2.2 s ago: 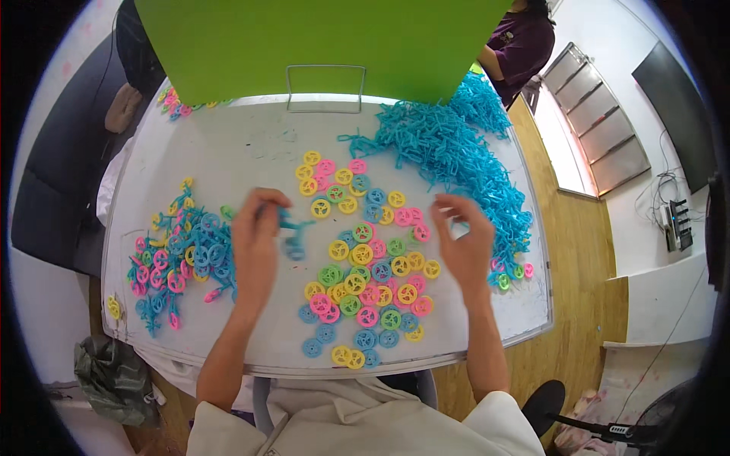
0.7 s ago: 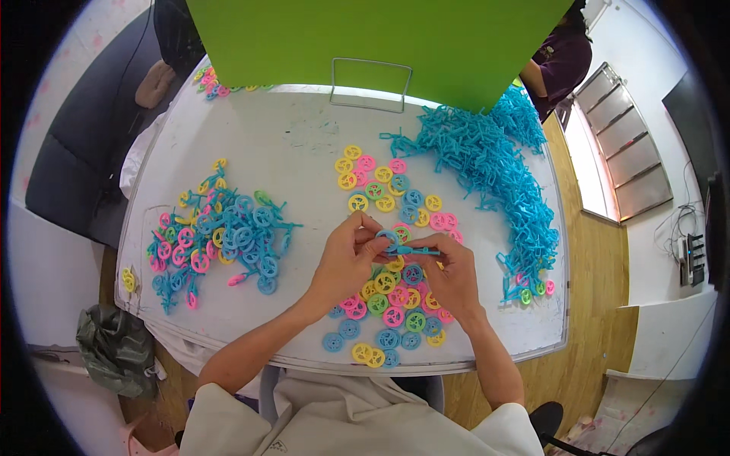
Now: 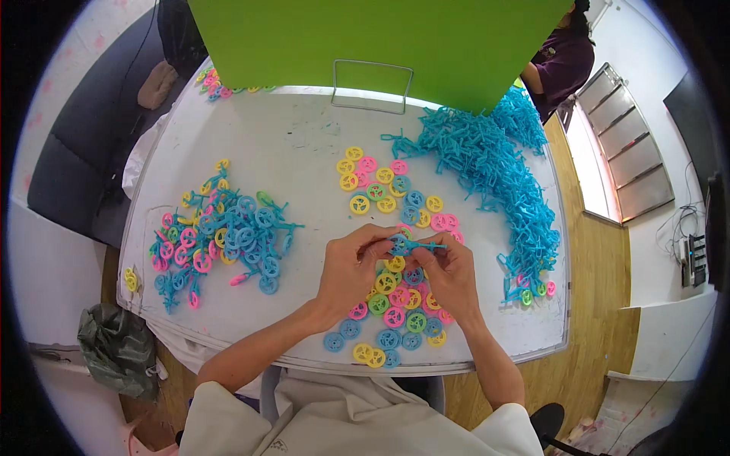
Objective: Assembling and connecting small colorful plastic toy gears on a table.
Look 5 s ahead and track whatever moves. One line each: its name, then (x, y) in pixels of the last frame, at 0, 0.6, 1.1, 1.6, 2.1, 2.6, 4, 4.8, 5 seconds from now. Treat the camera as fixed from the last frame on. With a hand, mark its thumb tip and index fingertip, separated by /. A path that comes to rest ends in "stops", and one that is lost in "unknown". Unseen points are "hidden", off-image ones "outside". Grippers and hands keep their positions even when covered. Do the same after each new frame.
teal toy bicycle frame: (422, 245) (425, 243) (418, 231) (447, 237) (433, 255) (432, 266) (415, 254) (415, 247) (418, 245)
blue plastic wheel: (398, 244) (405, 245) (405, 234) hidden hidden hidden (429, 270) (430, 260) (428, 262)
blue plastic wheel: (409, 214) (409, 214) (409, 214) (410, 219) (418, 249) (419, 266) (405, 249) (394, 239) (393, 241)
left hand: (385, 244)/(395, 234) (386, 250)/(398, 237) (383, 240)/(392, 230) (409, 219)/(411, 203) (419, 250)/(421, 240) (423, 266)/(429, 251) (391, 240)/(393, 229) stops
right hand: (415, 251)/(412, 249) (417, 247)/(414, 246) (419, 240)/(421, 223) (449, 225)/(456, 214) (435, 239)/(439, 222) (432, 239)/(440, 219) (402, 258)/(410, 236) (407, 255)/(420, 224) (406, 254)/(423, 221)

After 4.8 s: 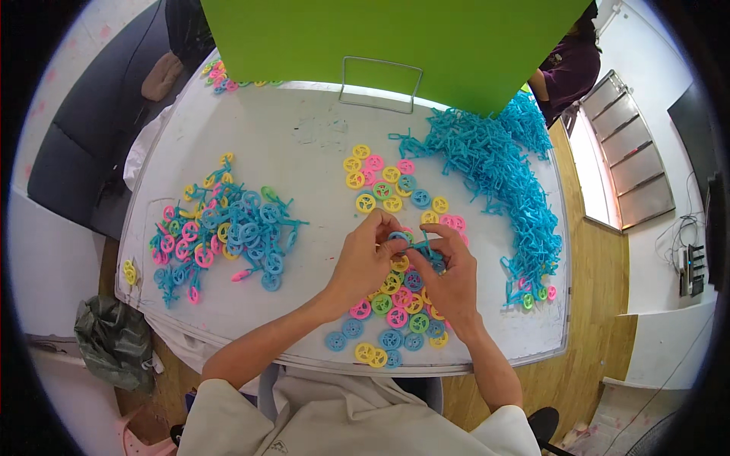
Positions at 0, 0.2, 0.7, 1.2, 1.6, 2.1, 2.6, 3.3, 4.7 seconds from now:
teal toy bicycle frame: (421, 247) (424, 246) (424, 245) (429, 247) (427, 247) (408, 247) (285, 207) hidden hidden
blue plastic wheel: (436, 261) (433, 263) (427, 269) (421, 275) (416, 276) hidden hidden hidden hidden
teal toy bicycle frame: hidden hidden hidden hidden hidden hidden (512, 264) (466, 245) (430, 244)
left hand: (402, 243)/(397, 233) (398, 244)/(395, 233) (404, 237)/(407, 228) (405, 239)/(415, 225) (402, 240)/(408, 226) (388, 224)/(399, 224) (268, 183)/(274, 175) (409, 242)/(407, 231) (406, 245)/(405, 243)
right hand: (412, 255)/(426, 225) (412, 255)/(429, 222) (419, 252)/(424, 232) (422, 244)/(425, 240) (421, 244)/(425, 244) (413, 259)/(417, 240) (508, 278)/(519, 262) (475, 234)/(473, 238) (420, 251)/(419, 242)

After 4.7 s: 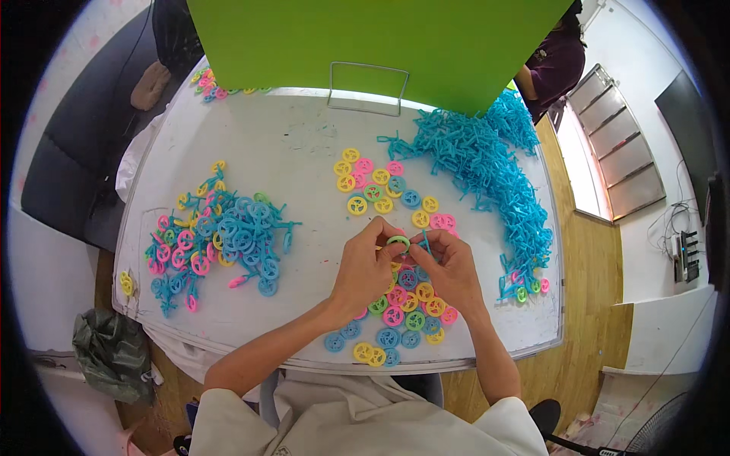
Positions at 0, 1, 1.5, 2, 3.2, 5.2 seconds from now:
teal toy bicycle frame: (422, 243) (425, 238) (405, 250) (433, 233) (426, 238) (313, 202)
green plastic wheel: (398, 243) (403, 235) (394, 237) hidden hidden (312, 219)
green plastic wheel: (373, 193) (373, 193) (373, 193) (377, 196) (401, 239) (296, 192)
left hand: (398, 245)/(397, 243) (398, 239)/(403, 225) (387, 225)/(397, 220) (375, 196)/(376, 178) (389, 237)/(398, 234) (349, 215)/(356, 198)
right hand: (412, 250)/(411, 241) (415, 240)/(418, 236) (412, 262)/(409, 242) (427, 240)/(430, 229) (421, 243)/(421, 242) (478, 219)/(481, 209)

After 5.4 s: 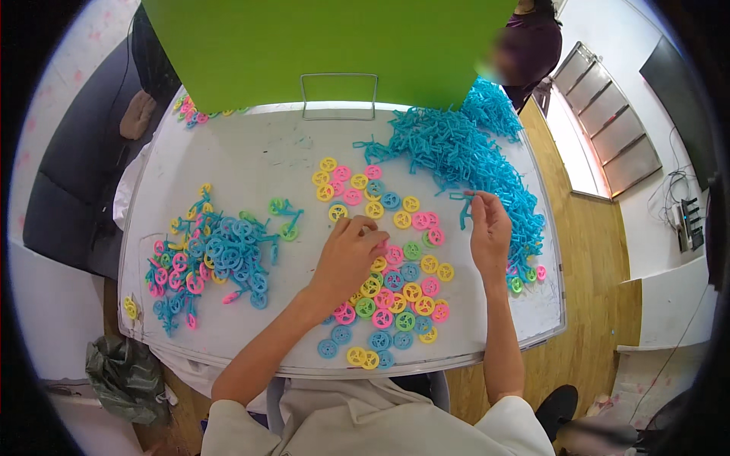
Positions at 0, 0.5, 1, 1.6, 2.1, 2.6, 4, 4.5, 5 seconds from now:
teal toy bicycle frame: (465, 205) (420, 232) (403, 244) (398, 243) (400, 243) (393, 245) (403, 249) (410, 239) (407, 240)
pink plastic wheel: (380, 241) (379, 238) (374, 244) (377, 237) (383, 242) (382, 244) hidden hidden (407, 262)
pink plastic wheel: (395, 255) (395, 255) hidden hidden hidden hidden (378, 240) (387, 240) (391, 244)
left hand: (379, 251)/(384, 235) (383, 237)/(378, 234) (381, 242)/(372, 241) (380, 238)/(381, 230) (377, 241)/(383, 230) (376, 237)/(383, 230) (378, 237)/(378, 237) (382, 242)/(392, 237) (373, 244)/(392, 227)
right hand: (475, 199)/(471, 193) (412, 234)/(408, 227) (393, 248)/(396, 232) (395, 249)/(396, 229) (393, 246)/(394, 241) (398, 256)/(395, 242) (417, 248)/(409, 239) (412, 245)/(410, 239) (408, 243)/(400, 245)

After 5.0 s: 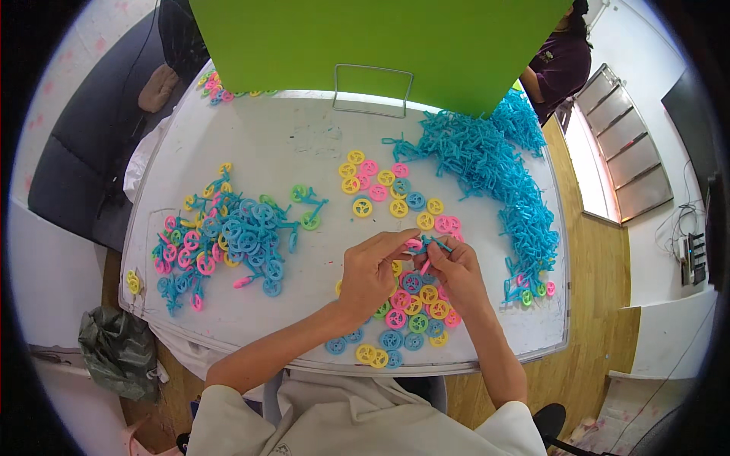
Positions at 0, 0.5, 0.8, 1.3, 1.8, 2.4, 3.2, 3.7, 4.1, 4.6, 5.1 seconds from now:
teal toy bicycle frame: (433, 243) (430, 243) (342, 216) (281, 202) (259, 213) stops
pink plastic wheel: (427, 264) hidden hidden hidden (243, 219) stops
pink plastic wheel: (413, 245) (406, 240) (376, 232) (324, 220) (275, 207) stops
teal toy bicycle frame: hidden hidden hidden (508, 225) (519, 229) (420, 251) (423, 246) (423, 244) (420, 245) stops
yellow plastic wheel: hidden hidden (375, 251) (375, 251) (375, 251) (375, 249) (399, 248) (395, 249) (393, 246) (393, 248) (400, 241)
left hand: (396, 243)/(417, 228) (401, 237)/(413, 223) (336, 191)/(344, 187) (291, 212)/(294, 190) (372, 228)/(382, 204) (398, 253)/(401, 241) (399, 245)/(399, 243) (393, 247)/(389, 246) (390, 244)/(387, 242) (388, 245)/(388, 244) (393, 237)/(398, 231)
right hand: (430, 246)/(421, 247) (423, 249)/(425, 245) (472, 228)/(478, 215) (502, 232)/(506, 224) (502, 224)/(506, 221) (412, 257)/(413, 241) (414, 255)/(416, 236) (412, 252)/(414, 238) (414, 250)/(416, 226) (409, 252)/(409, 234) (412, 253)/(415, 238)

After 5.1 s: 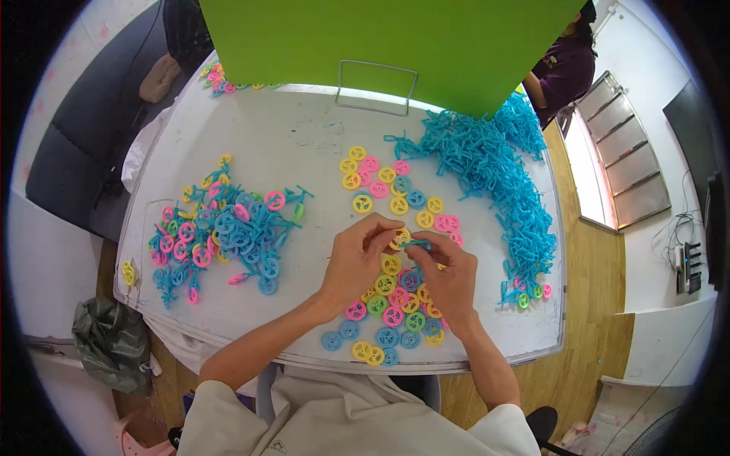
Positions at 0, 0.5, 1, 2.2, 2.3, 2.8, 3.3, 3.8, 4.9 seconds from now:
yellow plastic wheel: (400, 238) (403, 243) (404, 241) (456, 248) (454, 250) (447, 261) (441, 263) (432, 262) (441, 267)
yellow plastic wheel: (362, 204) (362, 204) (362, 204) (374, 209) (390, 223) (394, 245) (389, 245) (403, 244) (405, 249)
left hand: (393, 234)/(398, 228) (396, 240)/(404, 234) (396, 238)/(401, 231) (379, 214)/(375, 205) (388, 222)/(386, 221) (393, 239)/(392, 244) (388, 239)/(384, 241) (396, 240)/(402, 238) (389, 249)/(404, 240)
right hand: (412, 251)/(415, 236) (414, 249)/(414, 243) (414, 244)/(414, 244) (437, 241)/(437, 231) (437, 243)/(437, 234) (441, 258)/(427, 249) (428, 262)/(419, 252) (426, 249)/(426, 249) (424, 253)/(426, 253)

